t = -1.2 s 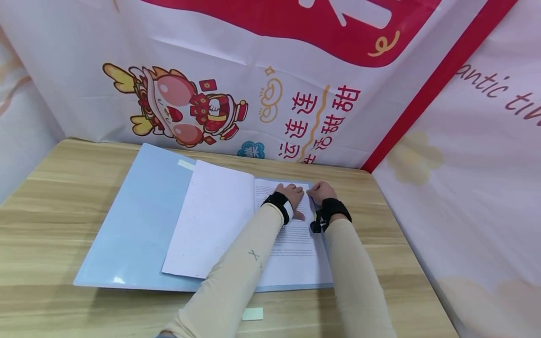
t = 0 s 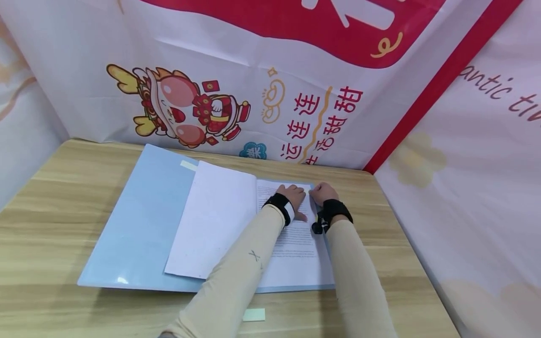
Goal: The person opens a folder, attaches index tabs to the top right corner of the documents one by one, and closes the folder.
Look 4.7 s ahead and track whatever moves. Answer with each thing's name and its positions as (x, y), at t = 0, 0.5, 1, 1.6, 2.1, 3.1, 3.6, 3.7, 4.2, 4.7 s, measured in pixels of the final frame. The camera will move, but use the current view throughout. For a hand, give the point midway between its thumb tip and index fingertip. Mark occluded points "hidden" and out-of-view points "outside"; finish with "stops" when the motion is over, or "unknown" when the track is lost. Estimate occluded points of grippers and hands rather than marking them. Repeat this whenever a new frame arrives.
pale green index tab: hidden hidden hidden (318, 186) (328, 179) stops
printed white sheet with tab: (213, 222) (213, 222) (213, 222) (213, 222) (213, 222) (213, 222) (213, 222) (213, 222) (222, 230) (221, 229)
left hand: (301, 207) (300, 208) (284, 198) (268, 187) (220, 189) (157, 242) stops
right hand: (310, 194) (312, 193) (311, 192) (316, 183) (301, 195) (210, 280) (176, 282) (173, 280) (164, 283) (166, 280)

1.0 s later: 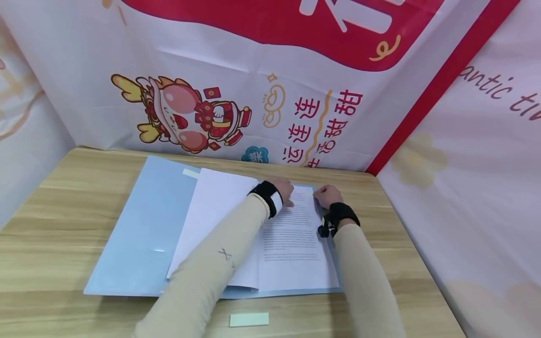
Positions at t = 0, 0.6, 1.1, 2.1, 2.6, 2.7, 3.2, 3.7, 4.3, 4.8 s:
pale green index tab: hidden (320, 189) (333, 186) stops
printed white sheet with tab: (215, 219) (215, 219) (215, 219) (215, 219) (215, 219) (215, 219) (223, 234) (222, 233) (223, 230) (225, 222)
left hand: (286, 201) (270, 191) (222, 193) (161, 246) stops
right hand: (313, 195) (317, 185) (302, 198) (213, 284) (180, 286) (177, 284) (168, 287) (170, 284) (172, 274) (194, 252)

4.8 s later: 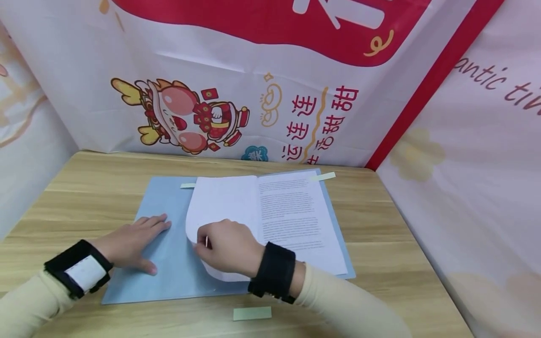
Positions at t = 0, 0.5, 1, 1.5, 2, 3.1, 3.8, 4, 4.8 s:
printed white sheet with tab: (224, 218) (234, 210) (271, 222) (286, 218) (292, 225) (292, 227) stops
right hand: (196, 249) (238, 239) (284, 251) (315, 264) (334, 263) (336, 278) (332, 280) (332, 280) (318, 246)

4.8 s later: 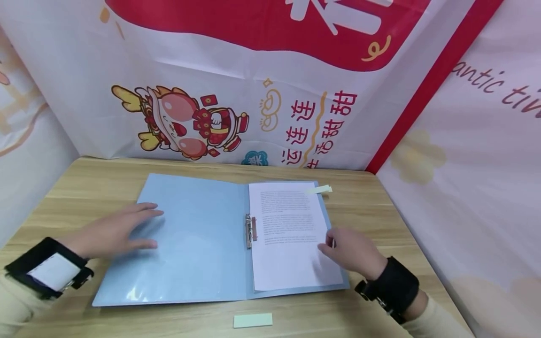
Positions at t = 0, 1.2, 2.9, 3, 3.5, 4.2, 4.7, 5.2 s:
light blue folder: (232, 239) (231, 237) (229, 221) (234, 223) (244, 231) (263, 227) (268, 231) (266, 232)
left hand: (158, 228) (124, 211) (161, 188) (171, 184) (208, 194) (233, 221) (242, 233) (246, 240)
right hand: (318, 250) (245, 231) (235, 221) (233, 223) (229, 225) (291, 199) (303, 204) (302, 224)

